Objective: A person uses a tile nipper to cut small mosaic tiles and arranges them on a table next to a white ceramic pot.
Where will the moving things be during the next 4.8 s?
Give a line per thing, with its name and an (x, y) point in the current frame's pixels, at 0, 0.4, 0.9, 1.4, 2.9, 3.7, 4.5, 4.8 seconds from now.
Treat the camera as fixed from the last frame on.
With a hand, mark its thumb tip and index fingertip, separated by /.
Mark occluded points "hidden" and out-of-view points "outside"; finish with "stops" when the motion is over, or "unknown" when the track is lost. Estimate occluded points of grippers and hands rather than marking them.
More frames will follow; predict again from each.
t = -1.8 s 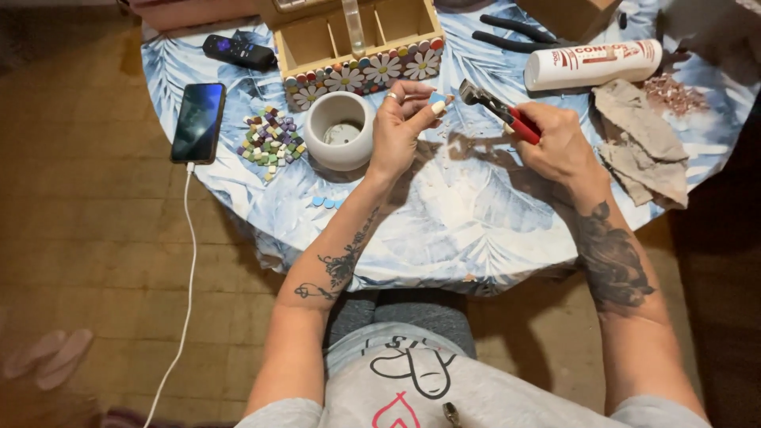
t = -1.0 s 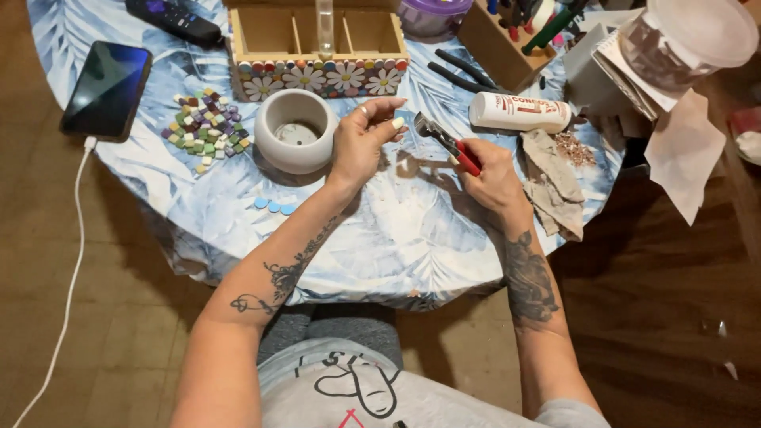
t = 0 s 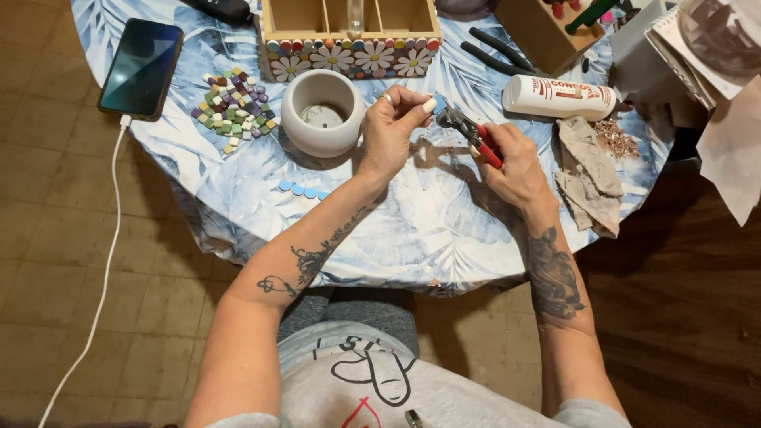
small blue mosaic tile: (438, 103) (439, 105) (439, 108) (440, 111) (441, 117) (438, 121) hidden hidden
left hand: (431, 105)/(428, 98) (432, 106)/(430, 100) (433, 110)/(431, 104) (434, 113)/(433, 105) (431, 111)/(437, 108) (427, 111)/(437, 105) (434, 108)/(438, 109) (436, 119)/(424, 131)

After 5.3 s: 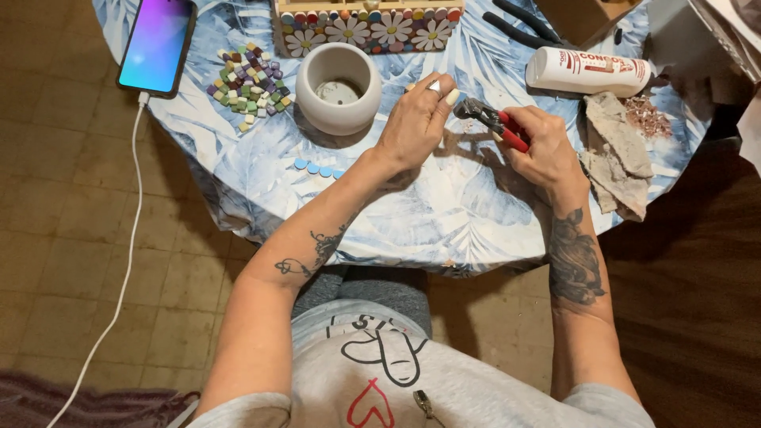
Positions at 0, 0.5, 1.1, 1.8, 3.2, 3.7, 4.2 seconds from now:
left hand: (453, 92)/(445, 106) (452, 93)/(445, 107) (454, 97)/(442, 111) (454, 98)/(442, 113) (444, 115)/(445, 116) (462, 104)/(452, 115) (471, 109)/(462, 119)

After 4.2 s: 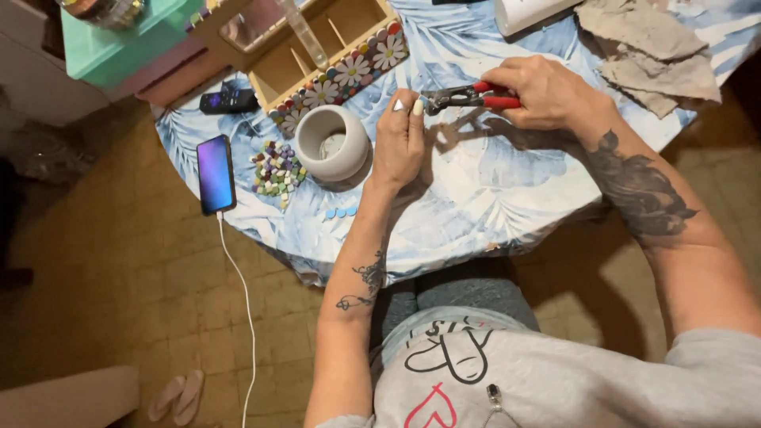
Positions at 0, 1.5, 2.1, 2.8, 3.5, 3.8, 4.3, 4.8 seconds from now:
left hand: (416, 103)/(418, 114) (407, 115)/(405, 126) (410, 122)/(413, 125) (411, 116)/(409, 131) (416, 107)/(411, 132) stops
right hand: (492, 108)/(482, 85) (503, 112)/(478, 86) (504, 110)/(484, 86) (515, 109)/(486, 85) (509, 107)/(498, 92) (502, 110)/(482, 85) (512, 107)/(500, 91) (498, 112)/(482, 84)

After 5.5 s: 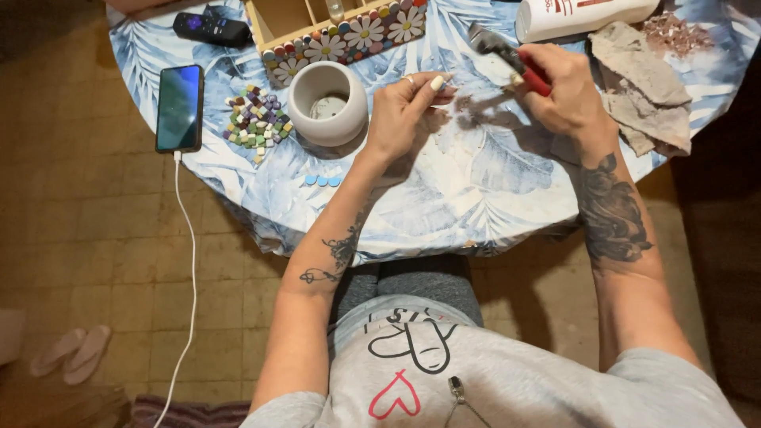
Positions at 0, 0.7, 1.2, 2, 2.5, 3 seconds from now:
red-handled tile nipper: (510, 57) (527, 42) (521, 54) (505, 115) (482, 139) (467, 151)
small blue mosaic tile: (442, 87) (434, 83) (376, 122) (291, 178) (282, 172) (282, 167)
left hand: (439, 82)/(450, 78) (406, 62)/(447, 76) (457, 107)/(469, 102) (286, 174)/(278, 172) (274, 181)/(269, 168) (273, 175)/(270, 162)
right hand: (523, 86)/(516, 58) (522, 62)/(520, 46) (516, 70)/(511, 51) (494, 136)/(493, 120) (482, 147)/(479, 124) (471, 158)/(472, 130)

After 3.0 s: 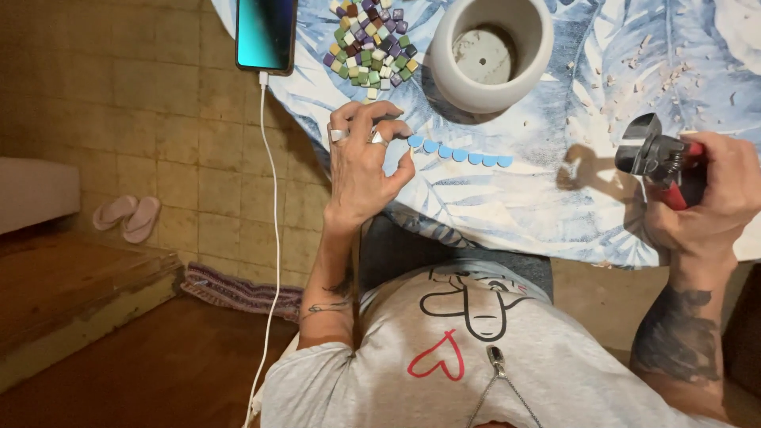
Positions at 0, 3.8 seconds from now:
red-handled tile nipper: (664, 164) (487, 231)
small blue mosaic tile: (415, 141) (532, 151)
left hand: (403, 150)/(403, 134) (526, 244)/(520, 225)
right hand: (665, 175)/(687, 140) outside

